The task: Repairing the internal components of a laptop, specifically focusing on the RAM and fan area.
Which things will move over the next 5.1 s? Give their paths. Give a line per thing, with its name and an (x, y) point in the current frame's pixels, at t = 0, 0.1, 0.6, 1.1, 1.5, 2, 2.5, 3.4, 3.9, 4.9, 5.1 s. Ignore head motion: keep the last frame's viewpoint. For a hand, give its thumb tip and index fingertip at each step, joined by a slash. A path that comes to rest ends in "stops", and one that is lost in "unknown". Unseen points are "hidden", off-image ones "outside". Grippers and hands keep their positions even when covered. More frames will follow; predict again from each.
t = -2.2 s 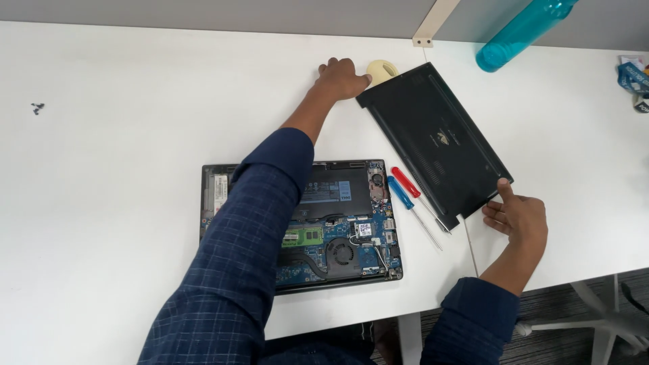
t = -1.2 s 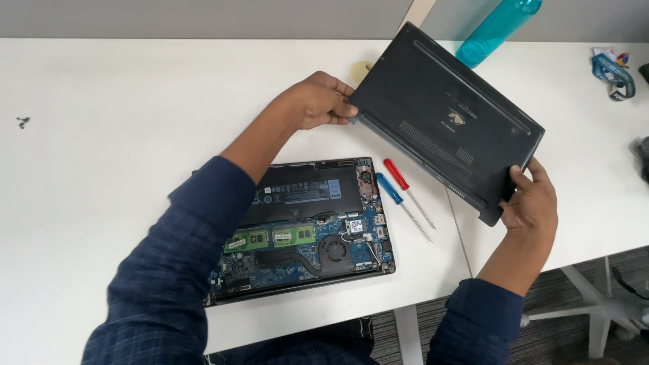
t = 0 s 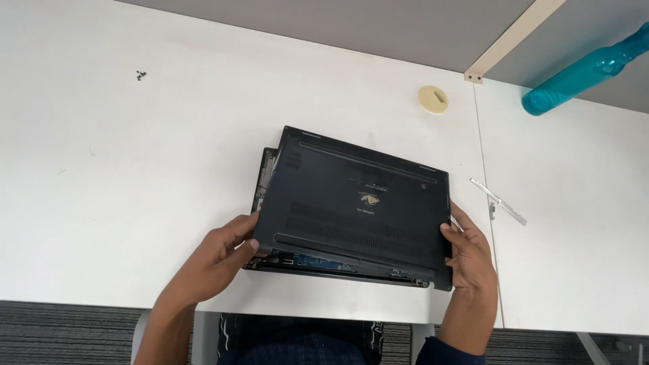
black laptop bottom cover: (357, 206) (354, 210) (362, 206) (364, 206) (358, 210) (343, 214) (339, 225) stops
left hand: (257, 243)/(273, 211) (253, 249)/(270, 217) (247, 235)/(253, 225) (251, 232)/(258, 235) (248, 244)/(257, 248) (244, 261)/(241, 256) (244, 270)/(238, 257) (256, 262)/(242, 242) (272, 243)/(244, 214) (295, 242)/(272, 193) (337, 253)/(319, 200)
right hand: (440, 227)/(444, 203) (437, 232)/(443, 207) (446, 236)/(449, 210) (447, 235)/(451, 209) (442, 233)/(446, 206) (428, 228)/(433, 204) (420, 234)/(428, 210) (418, 233)/(426, 211) (413, 237)/(423, 214) (413, 230)/(429, 209) (381, 230)/(394, 203)

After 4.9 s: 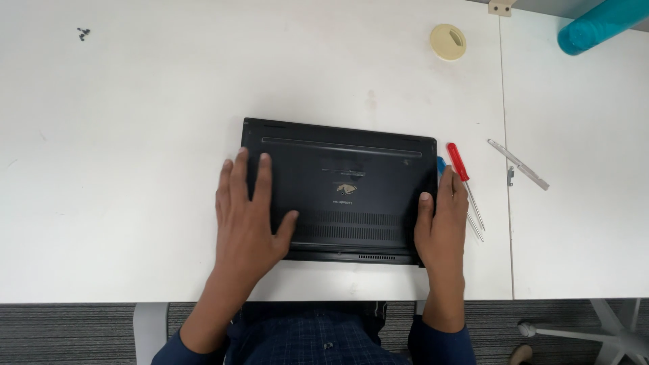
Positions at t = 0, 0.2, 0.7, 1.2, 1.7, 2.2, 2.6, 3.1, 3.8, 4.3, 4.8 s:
left hand: (289, 212)/(258, 158) (337, 225)/(314, 165) (338, 221)/(321, 168) (338, 215)/(324, 172) (237, 181)/(236, 174) (236, 172)/(232, 163) (245, 154)/(235, 122) (246, 148)/(236, 123) (246, 147)/(236, 120) (239, 125)/(240, 116) (241, 124)/(238, 121)
right hand: (425, 194)/(446, 168) (388, 195)/(404, 162) (375, 200)/(387, 167) (374, 201)/(387, 167) (374, 200)/(387, 166) (374, 200)/(387, 166) (373, 202)/(421, 168) (375, 201)/(425, 171) (376, 198)/(423, 168) (374, 202)/(419, 171) (373, 203)/(419, 172)

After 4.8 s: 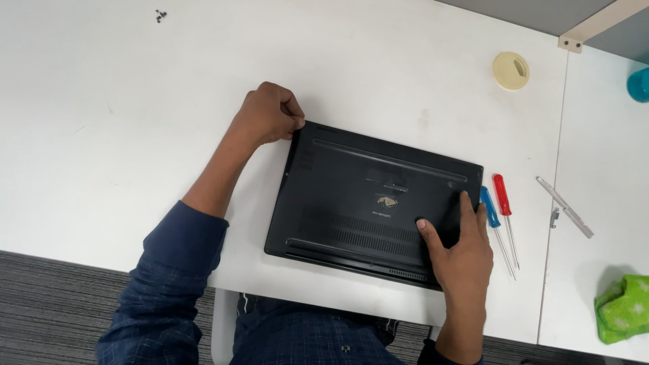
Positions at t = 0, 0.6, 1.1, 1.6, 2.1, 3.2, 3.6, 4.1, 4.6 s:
black laptop bottom cover: (375, 205) (367, 205) (370, 209) (372, 209) (378, 204) (399, 179) (395, 159) (409, 153) (416, 205)
left hand: (300, 123)/(298, 120) (288, 130)/(289, 124) (293, 139)/(286, 135) (293, 176)/(284, 157) (291, 175)/(283, 156) (286, 208)/(272, 180) (354, 246)/(351, 223) (353, 184)/(364, 175) (356, 173)/(375, 161)
right hand: (416, 220)/(466, 197) (444, 225)/(471, 205) (447, 231)/(475, 216) (451, 233)/(477, 213) (477, 223)/(499, 205) (490, 210)/(492, 195) (484, 221)/(484, 204) (481, 248)/(479, 222) (600, 213)/(605, 192)

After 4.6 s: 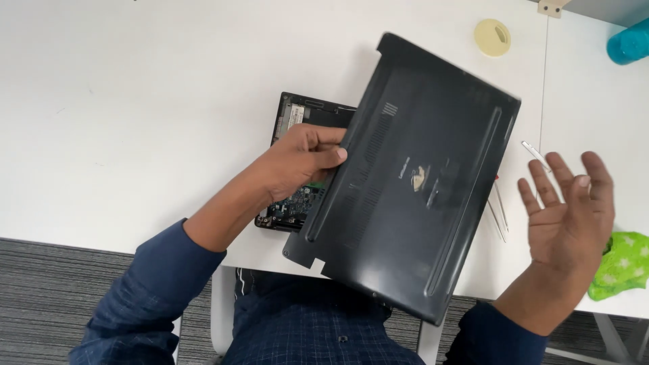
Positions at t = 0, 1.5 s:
left hand: (346, 148)/(365, 136) (315, 192)/(318, 166)
right hand: (586, 176)/(590, 157) (514, 179)/(503, 167)

